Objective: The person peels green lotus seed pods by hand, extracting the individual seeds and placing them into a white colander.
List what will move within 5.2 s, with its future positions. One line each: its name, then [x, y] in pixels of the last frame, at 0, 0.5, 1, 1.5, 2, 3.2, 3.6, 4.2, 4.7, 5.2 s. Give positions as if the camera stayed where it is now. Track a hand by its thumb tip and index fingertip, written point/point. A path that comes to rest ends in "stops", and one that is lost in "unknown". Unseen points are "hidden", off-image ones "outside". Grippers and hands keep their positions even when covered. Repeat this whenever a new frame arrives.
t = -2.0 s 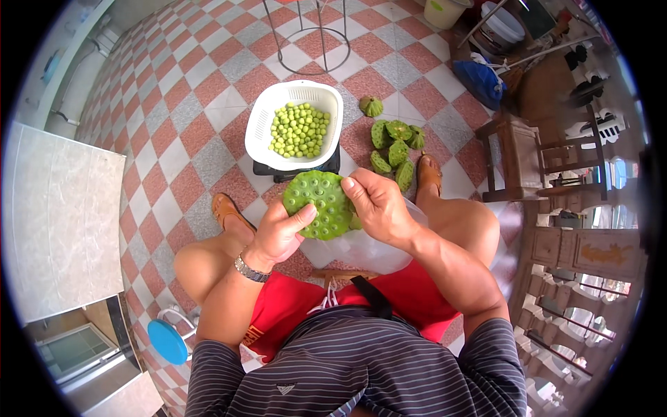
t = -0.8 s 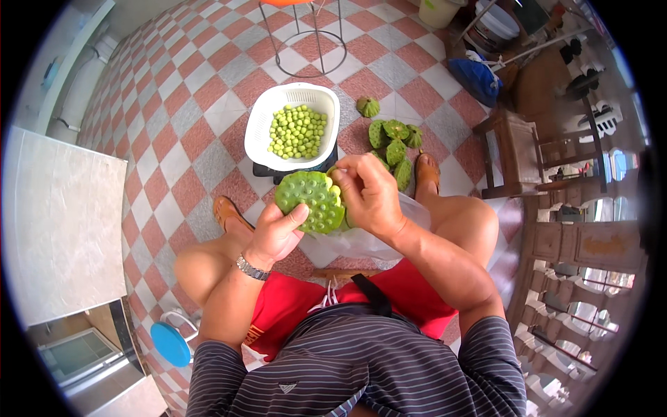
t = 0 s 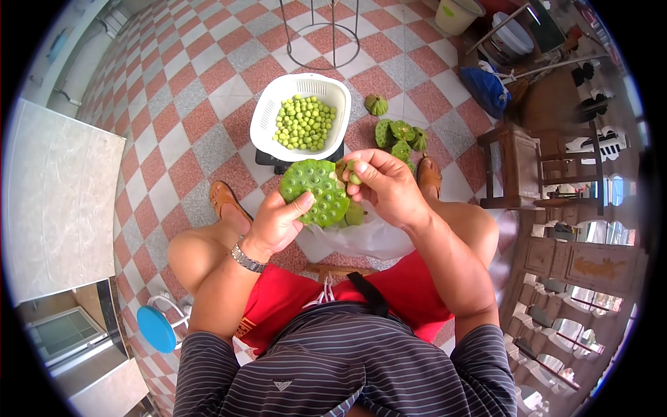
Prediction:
green lotus seed pod: [315, 192] [304, 178] [314, 177] [314, 185] [308, 175] [306, 176] [316, 187] [309, 182] [304, 178] [300, 173]
handful of green lotus seeds: [353, 175] hidden hidden hidden hidden hidden hidden hidden [359, 189] [358, 187]
left hand: [310, 195]/[322, 177] [302, 184]/[310, 164] [306, 179]/[314, 169] [298, 183]/[316, 173] [292, 180]/[309, 162] [291, 182]/[306, 164] [302, 191]/[316, 174] [292, 183]/[315, 173] [292, 181]/[305, 165] [286, 178]/[298, 163]
right hand: [355, 164]/[345, 165] [336, 184]/[341, 189] [341, 169]/[338, 189] [341, 169]/[338, 188] [358, 160]/[347, 175] [340, 186]/[341, 188] [349, 191]/[345, 195] [336, 181]/[341, 185] [329, 186]/[339, 176] [354, 157]/[348, 170]

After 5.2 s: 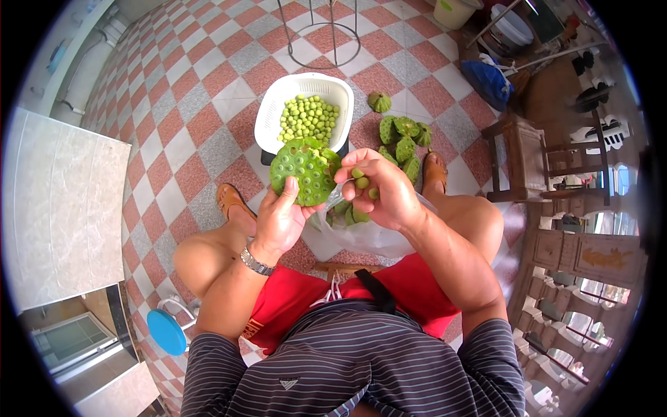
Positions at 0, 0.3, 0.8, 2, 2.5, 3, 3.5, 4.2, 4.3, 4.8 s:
green lotus seed pod: [304, 171] [309, 176] [310, 177] [297, 171] [253, 155] [281, 164] [304, 175] [306, 176] [307, 177] [311, 181]
left hand: [290, 177]/[303, 162] [299, 181]/[308, 166] [293, 179]/[310, 164] [283, 176]/[292, 161] [238, 165]/[254, 152] [260, 167]/[276, 155] [296, 174]/[304, 162] [299, 179]/[305, 166] [301, 180]/[305, 166] [304, 184]/[306, 165]
right hand: [358, 154]/[352, 166] [334, 177]/[338, 177] [357, 160]/[351, 162] [355, 149]/[347, 159] [349, 158]/[348, 164] [336, 161]/[333, 163] [335, 182]/[336, 189] [332, 180]/[331, 190] [334, 181]/[332, 190] [342, 175]/[340, 186]

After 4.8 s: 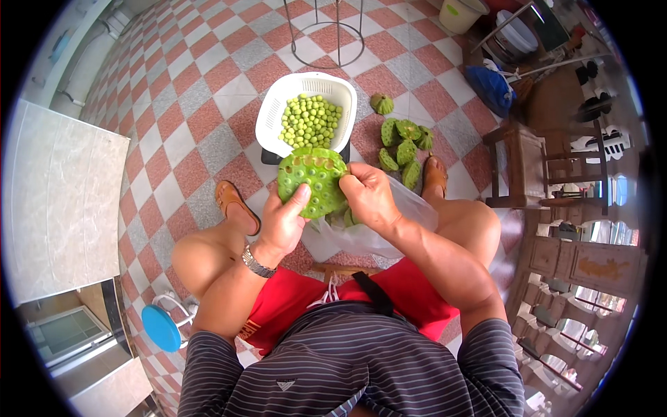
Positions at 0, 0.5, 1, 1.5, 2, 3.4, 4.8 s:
green lotus seed pod: [313, 182] [311, 180] [312, 185] [313, 184] [309, 181] [299, 176] [307, 182]
right hand: [344, 178]/[342, 188] [341, 172]/[336, 180] [336, 176]/[329, 173] [343, 175]/[331, 169] [344, 171]/[345, 157] [333, 183]/[327, 181] [330, 175]/[332, 175]

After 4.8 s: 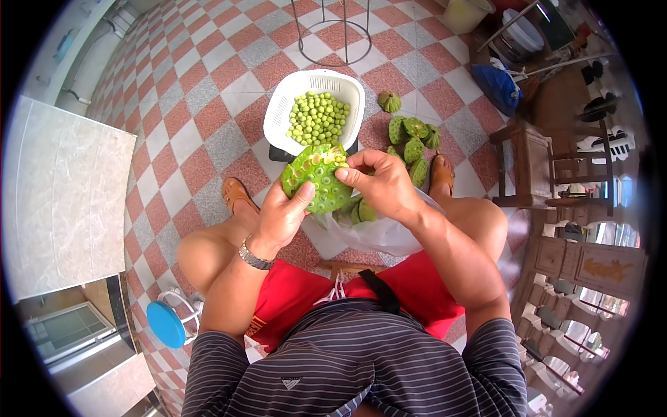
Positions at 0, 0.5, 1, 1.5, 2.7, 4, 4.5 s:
green lotus seed pod: [316, 178] [305, 169] [313, 180] [314, 185] [317, 184] [309, 172] [306, 169]
handful of green lotus seeds: hidden hidden hidden hidden [361, 183] [371, 172] [359, 165]
left hand: [309, 182]/[316, 159] [294, 174]/[301, 152] [301, 183]/[310, 162] [304, 188]/[315, 171] [314, 192]/[317, 170] [304, 183]/[310, 157] [298, 177]/[303, 156]
right hand: [338, 171]/[341, 171] [356, 156]/[357, 162] [343, 178]/[344, 185] [341, 176]/[340, 187] [349, 187]/[351, 188] [343, 178]/[348, 171] [360, 154]/[351, 158]

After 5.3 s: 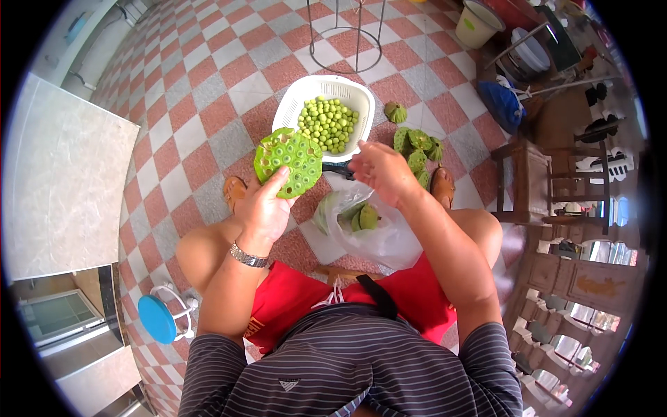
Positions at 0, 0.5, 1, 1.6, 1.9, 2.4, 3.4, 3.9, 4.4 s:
green lotus seed pod: [289, 163] [314, 175] [322, 185] [318, 184] [315, 179] [311, 174] [310, 173] [312, 178] [308, 174]
left hand: [284, 167]/[282, 147] [303, 172]/[311, 156] [323, 189]/[324, 172] [317, 188]/[323, 169] [313, 183]/[319, 162] [313, 180]/[314, 160] [310, 178]/[312, 158] [313, 182]/[315, 163] [308, 177]/[309, 157]
right hand: [360, 142]/[353, 146] [343, 184]/[338, 181] [351, 190]/[350, 194] [352, 179]/[348, 188] [354, 173]/[356, 173] [343, 181]/[342, 178] [344, 183]/[353, 176] [344, 178]/[342, 173] [364, 157]/[354, 167]

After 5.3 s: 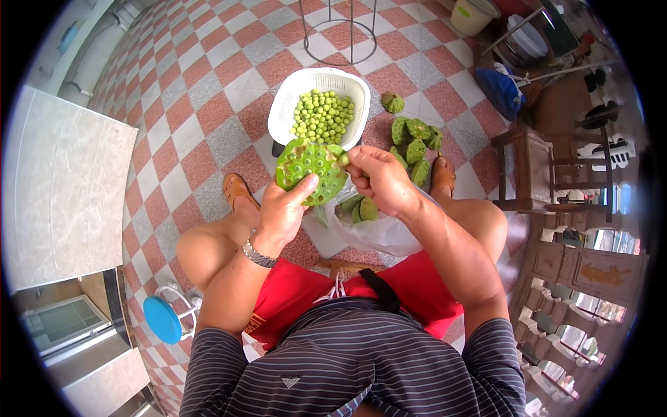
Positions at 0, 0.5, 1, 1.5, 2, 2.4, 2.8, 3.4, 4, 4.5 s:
green lotus seed pod: [311, 172] [281, 159] [296, 164] [305, 167] [315, 177] [314, 172] [306, 165] stops
handful of green lotus seeds: [345, 160] [368, 160] hidden hidden hidden hidden hidden hidden hidden hidden
left hand: [313, 176]/[312, 157] [280, 159]/[279, 144] [285, 162]/[296, 148] [296, 165]/[306, 150] [318, 182]/[318, 162] [313, 179]/[320, 158] [309, 173]/[311, 152] [318, 179]/[315, 154] [310, 176]/[312, 156] [310, 175]/[309, 155]
right hand: [349, 156]/[344, 162] [368, 146]/[358, 145] [353, 139]/[347, 141] [333, 174]/[328, 169] [344, 177]/[342, 179] [346, 165]/[344, 166] [355, 153]/[352, 150] [331, 182]/[339, 168] [345, 160]/[338, 165] [340, 167]/[338, 166]

